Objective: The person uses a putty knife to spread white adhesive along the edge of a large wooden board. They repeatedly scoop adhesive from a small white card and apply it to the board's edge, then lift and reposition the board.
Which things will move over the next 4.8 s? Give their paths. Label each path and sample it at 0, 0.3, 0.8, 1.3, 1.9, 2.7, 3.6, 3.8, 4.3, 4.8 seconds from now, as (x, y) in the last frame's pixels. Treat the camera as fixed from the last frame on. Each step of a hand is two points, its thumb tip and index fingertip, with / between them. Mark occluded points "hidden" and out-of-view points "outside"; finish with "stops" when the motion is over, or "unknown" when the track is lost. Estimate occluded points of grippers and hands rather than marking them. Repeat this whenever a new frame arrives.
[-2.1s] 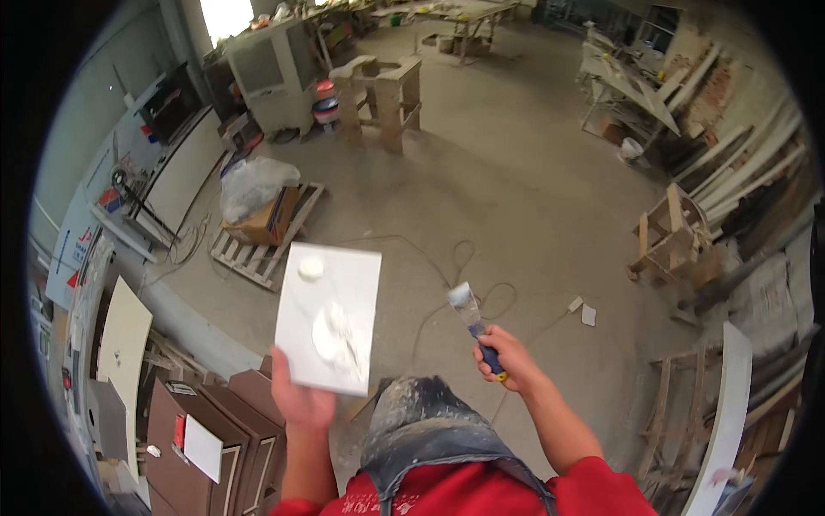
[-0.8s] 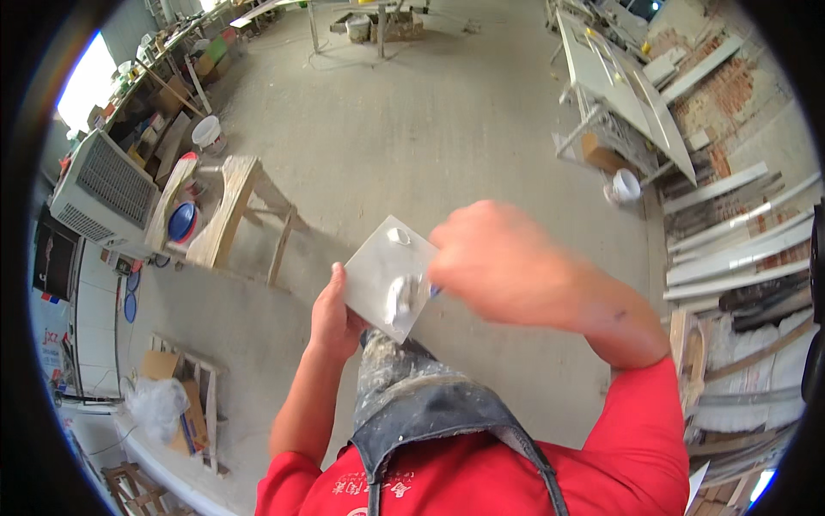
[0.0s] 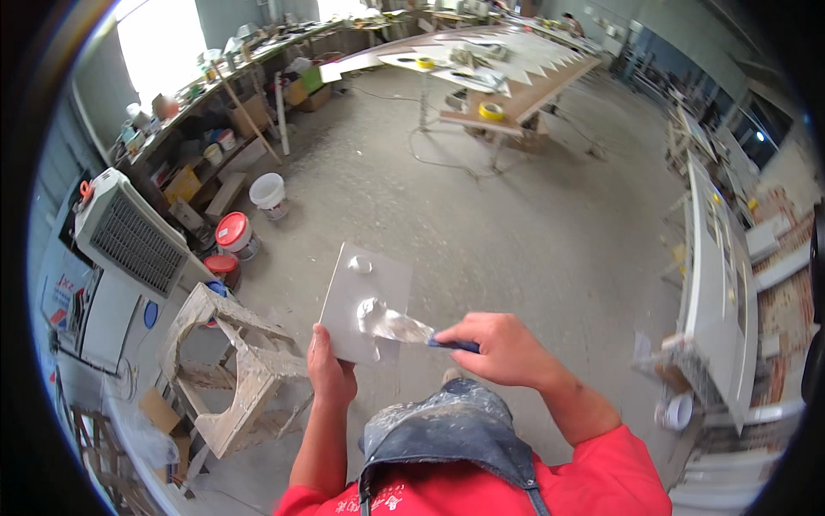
white card with adhesive: (365, 304) (331, 224) (276, 124) (270, 104) (266, 70) (292, 35) (359, 15) (373, 15) (398, 18) (423, 26)
putty knife with blue handle: (427, 337) (376, 214) (323, 135) (284, 84) (272, 51) (301, 35) (351, 28) (357, 27) (396, 19) (411, 9)
left hand: (312, 325)/(338, 313) (288, 245)/(308, 237) (250, 139)/(264, 137) (252, 102)/(260, 107) (248, 74)/(257, 74) (277, 36)/(285, 37) (348, 13)/(355, 16) (362, 14)/(370, 17) (396, 12)/(400, 18) (429, 21)/(428, 27)
right hand: (453, 354)/(437, 339) (407, 228)/(390, 221) (331, 128)/(327, 136) (291, 80)/(287, 86) (278, 50)/(276, 51) (303, 38)/(302, 34) (348, 27)/(351, 30) (355, 26)/(358, 29) (395, 18)/(398, 20) (404, 10)/(405, 10)

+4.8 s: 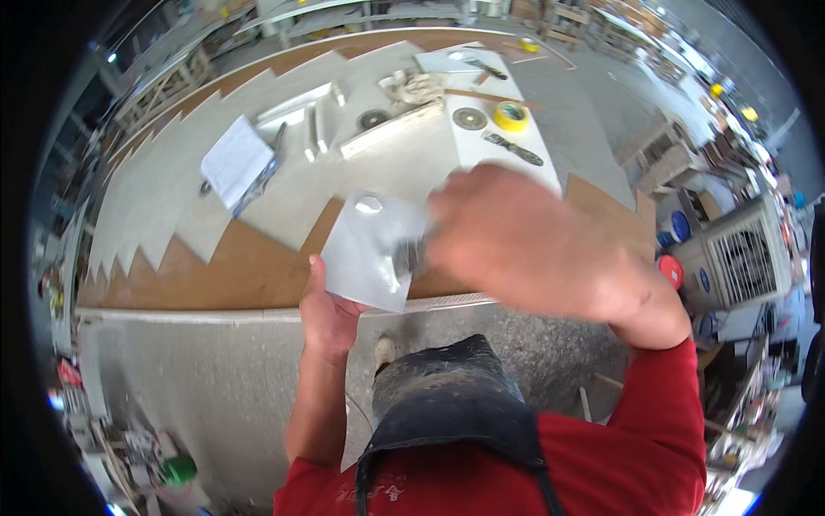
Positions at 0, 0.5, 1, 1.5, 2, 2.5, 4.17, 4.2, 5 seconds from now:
white card with adhesive: (370, 252) (347, 186) (400, 225) (420, 227) (454, 230) (464, 213) (391, 224) (384, 227) (367, 225)
putty knife with blue handle: (418, 254) (410, 245) (436, 309) (478, 333) (499, 333) (605, 309) (433, 305) (422, 305) (555, 315)
left hand: (316, 256)/(351, 243) (284, 213)/(318, 194) (335, 215)/(375, 213) (355, 207)/(392, 210) (392, 203)/(425, 207) (432, 181)/(445, 188) (334, 197)/(368, 203) (328, 199)/(362, 204) (319, 195)/(345, 201)
right hand: (467, 266)/(462, 261) (429, 266)/(424, 259) (438, 349)/(444, 324) (477, 378)/(490, 354) (509, 369)/(516, 350) (601, 316)/(599, 312) (438, 344)/(448, 321) (429, 345)/(439, 321) (550, 320)/(552, 315)

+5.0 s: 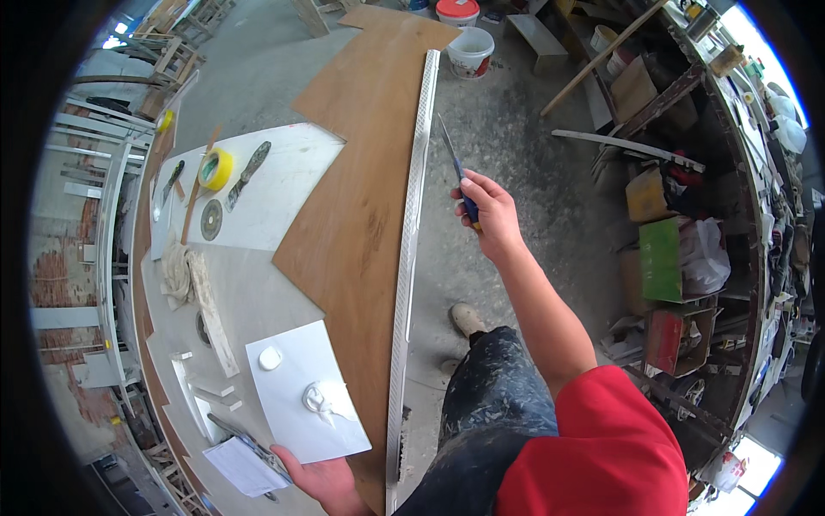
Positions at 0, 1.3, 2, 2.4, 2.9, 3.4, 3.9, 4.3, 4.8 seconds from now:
white card with adhesive: (305, 393) (315, 477) (313, 480) (308, 470) (315, 471) (317, 512) outside (315, 511) (316, 499)
putty knife with blue handle: (460, 173) (386, 492) (455, 286) (435, 244) (405, 398) outside (428, 485) (437, 356) (437, 326)
left hand: (270, 448)/(279, 413) outside/(299, 486) outside/(296, 492) (287, 514)/(288, 483) (293, 515)/(296, 485) outside outside outside outside/(301, 509)
right hand: (465, 183)/(461, 174) (428, 498)/(406, 493) (461, 303)/(456, 285) (439, 267)/(441, 250) unknown

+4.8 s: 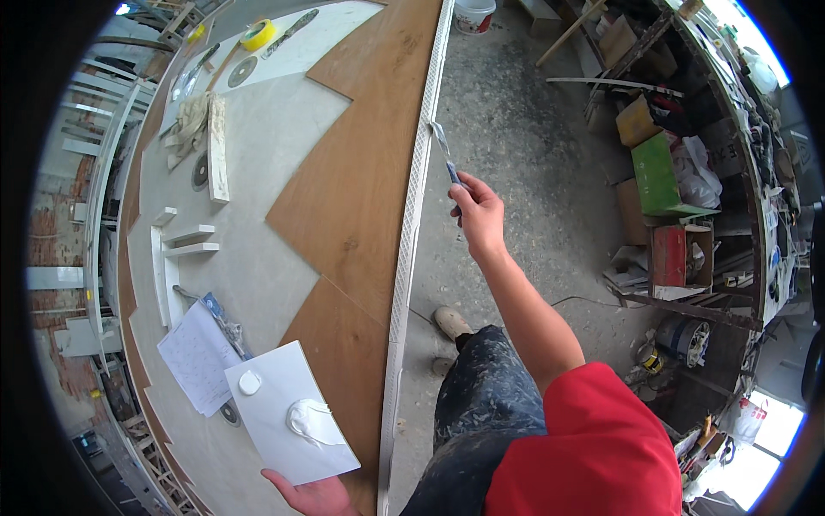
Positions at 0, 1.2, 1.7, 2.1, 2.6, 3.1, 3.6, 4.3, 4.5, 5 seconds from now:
white card with adhesive: (290, 414) (295, 438) (311, 479) (311, 509) (303, 491) (299, 475) (309, 483) outside outside (301, 504)
putty knife with blue handle: (450, 169) (428, 265) (399, 470) outside (435, 344) (421, 307) (440, 320) outside (415, 498) (420, 344)
left hand: (263, 472)/(268, 432) (269, 497)/(274, 458) outside/(291, 491) outside outside/(284, 503) outside/(281, 487) outside/(291, 496) outside outside outside/(287, 513)
right hand: (453, 186)/(456, 175) (427, 287)/(431, 269) (432, 474)/(412, 458) outside (442, 361)/(439, 340) (423, 330)/(428, 309) (439, 341)/(448, 321) outside (428, 510)/(424, 493) (425, 367)/(427, 344)

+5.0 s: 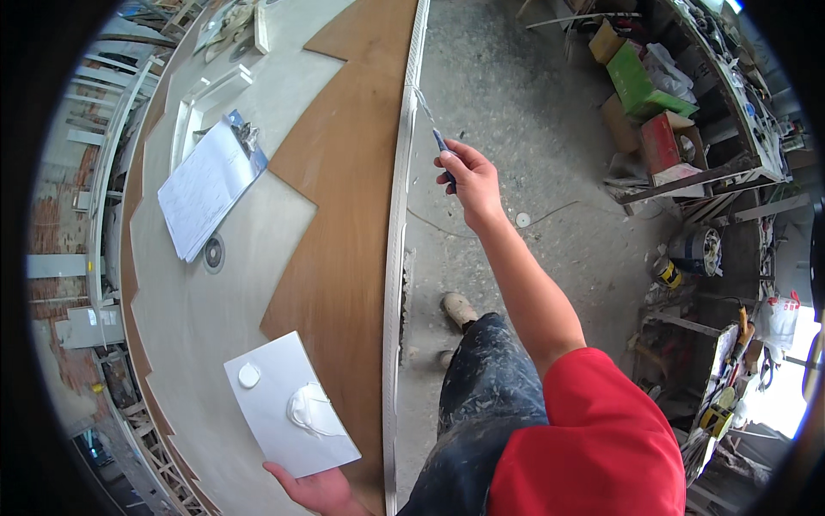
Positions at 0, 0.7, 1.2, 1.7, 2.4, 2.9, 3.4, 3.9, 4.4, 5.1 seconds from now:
white card with adhesive: (290, 405) (297, 376) (303, 402) (296, 447) (300, 435) (303, 427) (318, 469) (322, 477) (331, 487) outside
putty knife with blue handle: (436, 134) (439, 143) (412, 281) (395, 463) (436, 207) (438, 226) (444, 305) (419, 302) (437, 363) outside
left hand: (263, 464)/(269, 425) (264, 439)/(272, 397) (277, 465)/(281, 425) (289, 499)/(284, 465) unknown
right hand: (444, 155)/(443, 144) (443, 160)/(446, 150) (441, 290)/(427, 266) (431, 463)/(405, 457) (441, 224)/(438, 212) (442, 246)/(445, 232) (451, 318)/(442, 300) (421, 324)/(424, 304) (444, 390)/(442, 366) outside

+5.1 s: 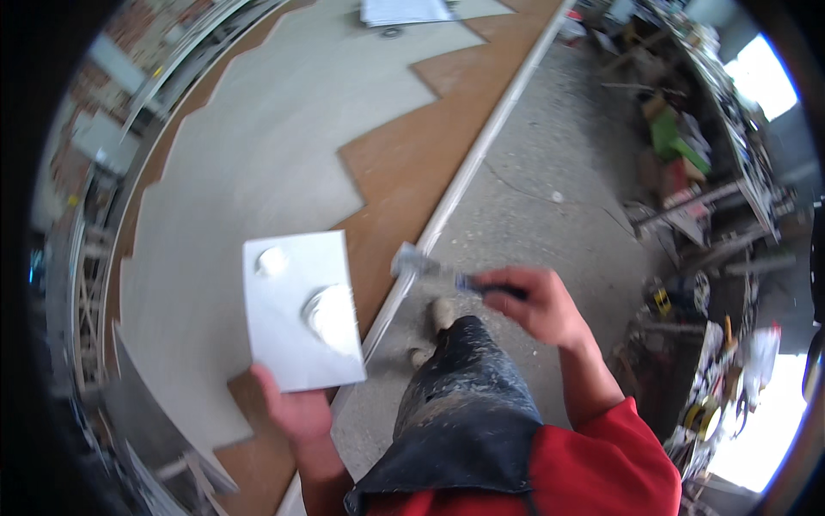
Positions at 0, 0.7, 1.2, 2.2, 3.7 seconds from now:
white card with adhesive: (303, 311) (293, 309) (277, 330) (263, 371) (246, 428)
putty knife with blue handle: (459, 280) (496, 182) (499, 220) (451, 274) (417, 315)
left hand: (254, 364)/(270, 326) (240, 347)/(262, 320) (225, 371)/(246, 343) (216, 412)/(235, 383) (209, 464)/(222, 436)
right hand: (499, 294)/(488, 274) (495, 198)/(497, 190) (499, 235)/(498, 226) (445, 293)/(454, 281) (416, 337)/(422, 321)

